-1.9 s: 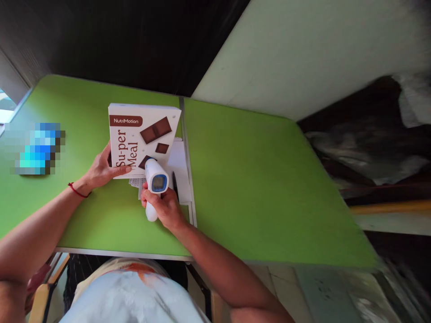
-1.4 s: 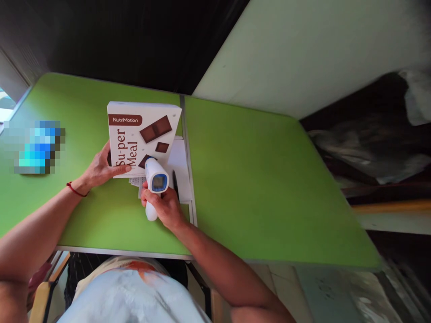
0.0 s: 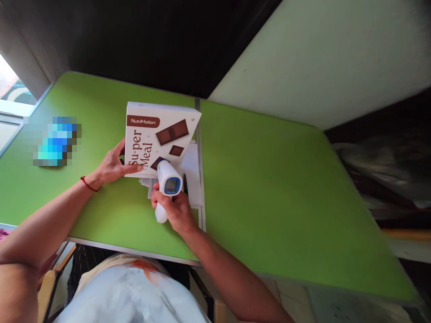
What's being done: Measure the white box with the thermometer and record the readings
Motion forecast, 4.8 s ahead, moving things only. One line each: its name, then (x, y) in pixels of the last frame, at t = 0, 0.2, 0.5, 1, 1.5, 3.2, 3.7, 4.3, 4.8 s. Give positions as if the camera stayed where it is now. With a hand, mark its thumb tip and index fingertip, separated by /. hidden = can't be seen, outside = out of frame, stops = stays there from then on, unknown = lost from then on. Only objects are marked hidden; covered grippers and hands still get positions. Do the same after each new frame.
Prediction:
white Super Meal box: (159, 139) (160, 139) (160, 139) (161, 139) (159, 136) (148, 116) (148, 116) (147, 111) (147, 111)
white and blue infrared thermometer: (168, 185) (168, 185) (167, 185) (205, 174) (220, 171) stops
black pen: (186, 188) (186, 188) (186, 188) (186, 188) (186, 188) (189, 199) (195, 196) (219, 191) (213, 189)
stack of paper record sheets: (183, 175) (183, 175) (183, 175) (183, 175) (183, 175) (183, 175) (183, 175) (183, 175) (173, 168)
left hand: (144, 170)/(139, 143) (144, 170)/(140, 142) (144, 170)/(140, 142) (143, 170)/(138, 143) (142, 168)/(136, 141) (128, 146)/(114, 121) (131, 155)/(130, 137) (153, 200)/(162, 171) (147, 205)/(152, 197)
right hand: (153, 193)/(153, 194) (152, 193)/(154, 196) (152, 193)/(154, 195) (189, 180)/(194, 182) (212, 177)/(217, 174) (187, 182)/(186, 178) (194, 182)/(198, 170) (196, 174)/(183, 175) (179, 180)/(183, 180)

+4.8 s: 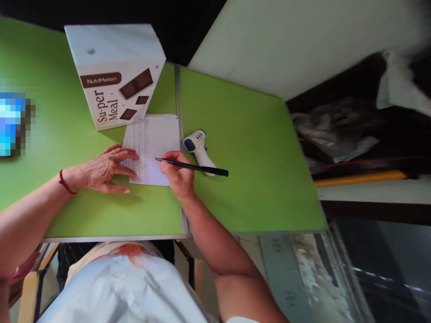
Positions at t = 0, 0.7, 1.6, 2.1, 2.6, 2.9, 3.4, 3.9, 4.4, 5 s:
white Super Meal box: (116, 79) (116, 79) (106, 89) (118, 87) (147, 97) (160, 105) (161, 101) stops
black pen: (193, 167) (180, 114) (153, 174) (149, 181) (149, 181) (149, 178) (184, 166) (175, 168) stops
stack of paper record sheets: (152, 150) (157, 155) (145, 198) (140, 206) (143, 202) stops
left hand: (129, 192)/(134, 183) (155, 158)/(151, 140) (118, 152)/(114, 145) (113, 124)/(88, 103) (131, 136)/(125, 107) (133, 141)/(128, 112) (132, 197)/(133, 166) (132, 198)/(133, 167) stops
right hand: (159, 162)/(163, 161) (155, 114)/(160, 113) (136, 164)/(132, 156) (132, 169)/(127, 159) (131, 169)/(128, 159) (133, 168)/(129, 156) (152, 159)/(145, 158) (146, 161)/(148, 166) stops

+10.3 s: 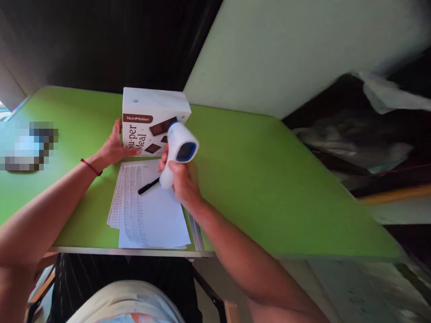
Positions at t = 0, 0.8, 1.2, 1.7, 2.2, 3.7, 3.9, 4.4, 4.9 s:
white Super Meal box: (153, 121) (151, 123) (151, 123) (151, 123) (151, 122) (139, 117) stops
white and blue infrared thermometer: (178, 151) (163, 164) (163, 164) (162, 164) (162, 164) (195, 153) (194, 152) (199, 159) (199, 159)
black pen: (152, 183) (152, 183) (152, 183) (152, 183) (152, 183) (152, 183) (152, 183) (158, 178) (168, 170)
left hand: (145, 152)/(134, 124) (138, 146)/(135, 142) (139, 147)/(136, 142) (139, 146)/(136, 141) (139, 146)/(135, 140) (128, 144)/(115, 128) (127, 142)/(108, 127) (139, 186)/(138, 166) (139, 188)/(141, 165)
right hand: (163, 160)/(164, 159) (149, 169)/(151, 171) (149, 170)/(152, 174) (148, 170)/(152, 174) (148, 169)/(151, 174) (189, 162)/(194, 159) (188, 159)/(193, 152) (174, 174)/(168, 176) (155, 169)/(157, 168)

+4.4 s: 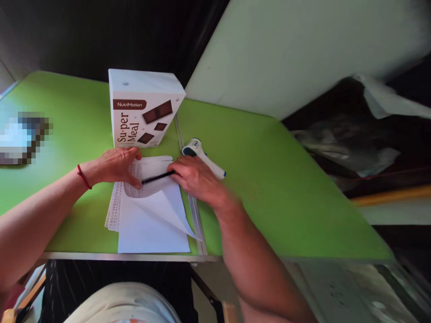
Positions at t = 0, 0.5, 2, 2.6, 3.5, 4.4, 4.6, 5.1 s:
black pen: (160, 177) (177, 169) (177, 170) (178, 169) (180, 169) (180, 169) (180, 169) (184, 172)
left hand: (136, 184)/(136, 163) (137, 187)/(139, 162) (145, 197)/(138, 184) stops
right hand: (173, 172)/(167, 175) (155, 167)/(157, 166) (157, 167)/(158, 169) (158, 166)/(159, 169) (159, 166)/(161, 169) (158, 166)/(161, 169) (158, 166)/(160, 168) (168, 160)/(162, 157)

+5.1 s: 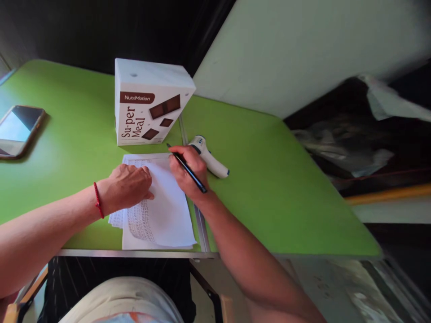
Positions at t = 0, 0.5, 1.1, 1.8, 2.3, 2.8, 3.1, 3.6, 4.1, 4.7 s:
white and blue infrared thermometer: (208, 158) (199, 148) (178, 152) (165, 155) (165, 156) (166, 155) (167, 155) (193, 139) (193, 148) (201, 153)
black pen: (187, 169) (171, 171) stops
left hand: (145, 193)/(138, 178) (123, 147)/(110, 129) (130, 135)/(127, 132) (133, 142)/(128, 140) (131, 142)/(128, 140) (135, 144)/(127, 140) (133, 144)/(128, 132) (126, 142)/(124, 122) (125, 149)/(116, 143) (147, 194)/(142, 168)
right hand: (171, 157)/(165, 154) (192, 154)/(192, 144) (166, 158)/(166, 158) (150, 159)/(151, 162) (150, 159)/(151, 162) (151, 159)/(152, 162) (153, 158)/(155, 162) (181, 147)/(184, 141) (186, 156)/(192, 155) (167, 163)/(170, 157)

